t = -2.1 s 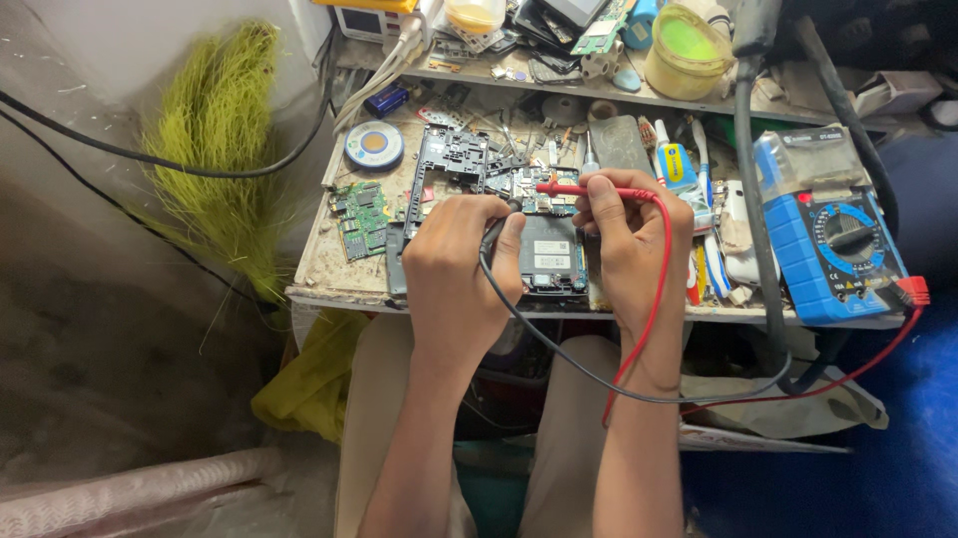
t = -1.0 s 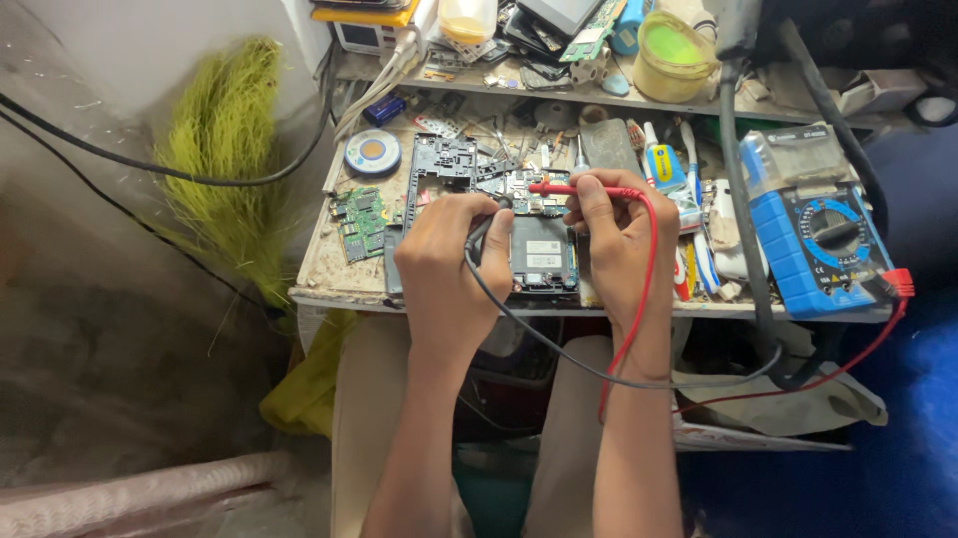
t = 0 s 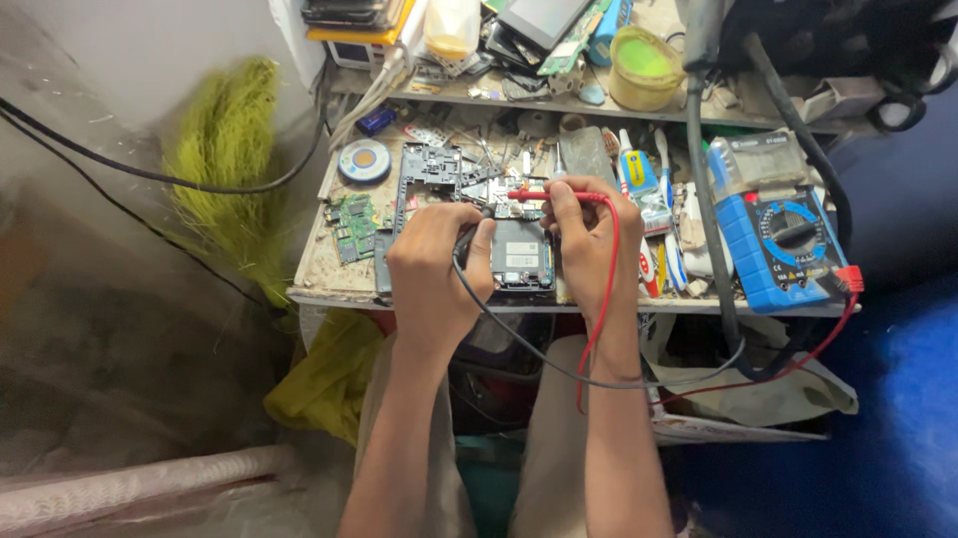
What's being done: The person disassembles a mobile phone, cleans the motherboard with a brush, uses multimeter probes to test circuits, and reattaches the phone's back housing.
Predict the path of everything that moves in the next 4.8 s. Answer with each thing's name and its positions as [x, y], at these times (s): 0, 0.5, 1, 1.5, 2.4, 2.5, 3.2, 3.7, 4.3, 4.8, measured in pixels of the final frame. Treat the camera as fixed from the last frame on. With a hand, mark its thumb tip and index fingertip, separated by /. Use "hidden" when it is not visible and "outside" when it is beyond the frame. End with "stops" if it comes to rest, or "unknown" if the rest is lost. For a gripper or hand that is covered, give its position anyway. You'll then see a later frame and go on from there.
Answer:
red multimeter probe: [551, 196] [551, 198] [553, 201] [551, 201] [579, 187] [613, 203] [718, 530] hidden hidden hidden
black multimeter probe: [467, 238] [467, 238] [470, 239] [469, 238] [465, 239] [466, 239] [691, 534] hidden hidden hidden
left hand: [487, 222]/[478, 221] [488, 226]/[479, 224] [487, 229]/[475, 227] [484, 231]/[472, 229] [484, 225]/[472, 223] [486, 230]/[469, 230] outside/[661, 526] outside [623, 534]/[624, 512] [583, 476]/[596, 469]
right hand: [558, 185]/[551, 186] [556, 188]/[548, 191] [559, 189]/[548, 192] [556, 189]/[546, 193] [596, 185]/[585, 189] [632, 205]/[616, 210] [726, 515]/[684, 492] [721, 513]/[722, 482] [671, 454]/[685, 434] [507, 310]/[514, 275]

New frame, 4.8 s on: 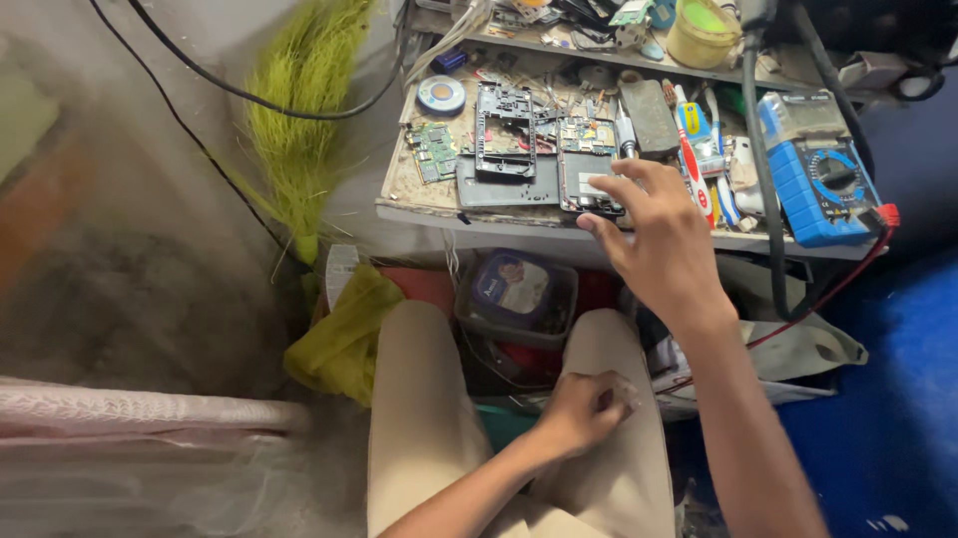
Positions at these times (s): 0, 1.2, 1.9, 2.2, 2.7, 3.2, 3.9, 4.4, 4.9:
opened phone with exposed motherboard: [588, 164] [590, 267] [519, 251] [487, 242] [463, 243] [453, 244] [452, 242] [474, 240] [486, 242]
red and white toothbrush: [690, 161] [690, 161] [672, 153] [701, 196] [587, 345] [575, 348] [594, 291] [578, 303] [559, 309]
left hand: [623, 399]/[633, 394] [540, 285]/[593, 263] [445, 221]/[535, 187] [410, 226]/[482, 177] [377, 235]/[448, 179] [366, 242]/[434, 176] [362, 244]/[434, 172] [391, 233]/[461, 177] [402, 240]/[469, 174]
right hand: [585, 219]/[597, 183] [646, 309]/[627, 300] [677, 167]/[692, 152] [698, 242]/[689, 235] [611, 366]/[612, 344] [610, 353]/[605, 333] [619, 325]/[614, 304] [624, 321]/[612, 302] [609, 328]/[591, 303]

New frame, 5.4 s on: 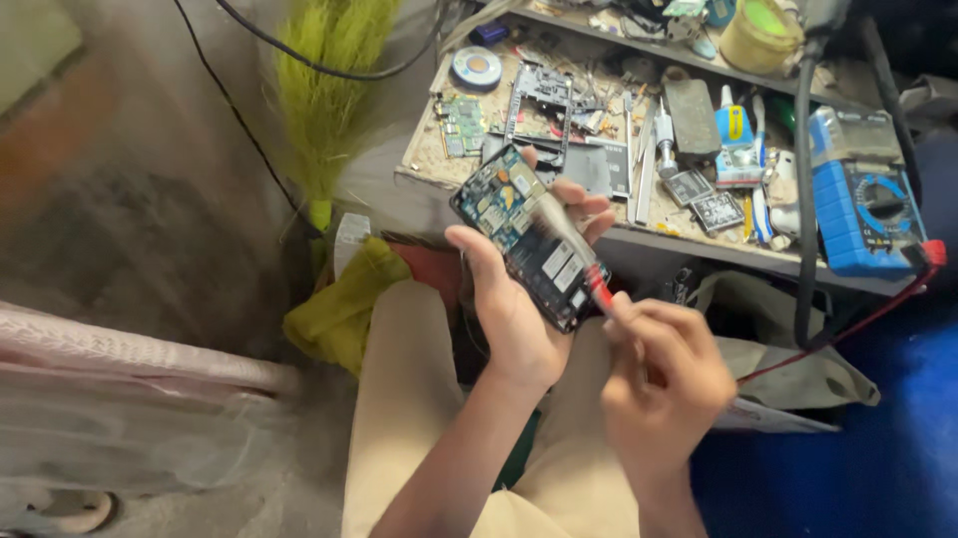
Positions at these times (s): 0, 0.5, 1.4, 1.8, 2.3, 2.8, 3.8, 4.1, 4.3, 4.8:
opened phone with exposed motherboard: [530, 238] [544, 239] [567, 254] [569, 257] [579, 262] [559, 261] [526, 241] [515, 237] [514, 238] [532, 245]
red and white toothbrush: [599, 287] [615, 272] [613, 276] [623, 278] [634, 273] [627, 323] [616, 365] [619, 365] [642, 350] [651, 335]
left hand: [445, 228]/[524, 153] [458, 231]/[542, 161] [487, 223]/[590, 191] [472, 217]/[615, 232] [467, 203]/[617, 218] [484, 190]/[602, 190] [434, 192]/[547, 166] [419, 196]/[529, 158] [417, 197]/[528, 158] [437, 194]/[548, 170]
right hand: [627, 329]/[622, 299] [622, 315]/[620, 291] [629, 289]/[634, 293] [643, 287]/[647, 280] [658, 282]/[656, 274] [662, 331]/[649, 316] [640, 380]/[647, 366] [637, 385]/[642, 371] [649, 375]/[653, 361] [662, 353]/[672, 340]

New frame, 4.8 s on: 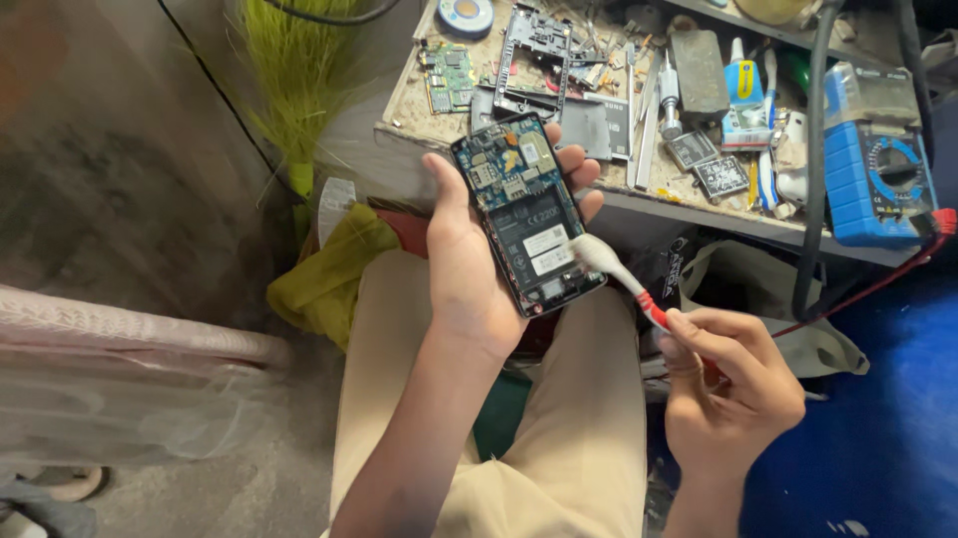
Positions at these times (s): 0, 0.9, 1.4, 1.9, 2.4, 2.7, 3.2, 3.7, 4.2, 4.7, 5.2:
opened phone with exposed motherboard: [528, 214] [563, 224] [588, 209] [614, 223] [642, 240] [661, 250] [594, 248] [604, 241] [595, 243] [592, 240] [578, 234]
red and white toothbrush: [654, 311] [695, 229] hidden hidden hidden hidden [687, 277] [616, 290] [666, 253] [613, 299] [600, 313]
left hand: [424, 156]/[547, 128] [482, 146]/[587, 153] [544, 127]/[558, 129] [540, 133]/[584, 135] [494, 145]/[574, 153] [516, 167]/[611, 180] [514, 182]/[619, 149] [524, 185]/[620, 144] [514, 189]/[613, 155] [508, 184]/[609, 137] [482, 186]/[582, 132]
right hand: [664, 329]/[677, 317] [737, 244]/[739, 235] [580, 173]/[572, 150] [566, 183]/[560, 157] [579, 177]/[582, 146] [624, 247]/[632, 212] [678, 320]/[701, 296] [635, 324]/[652, 303] [650, 298]/[665, 279] [638, 327]/[648, 308] [617, 342]/[628, 315]

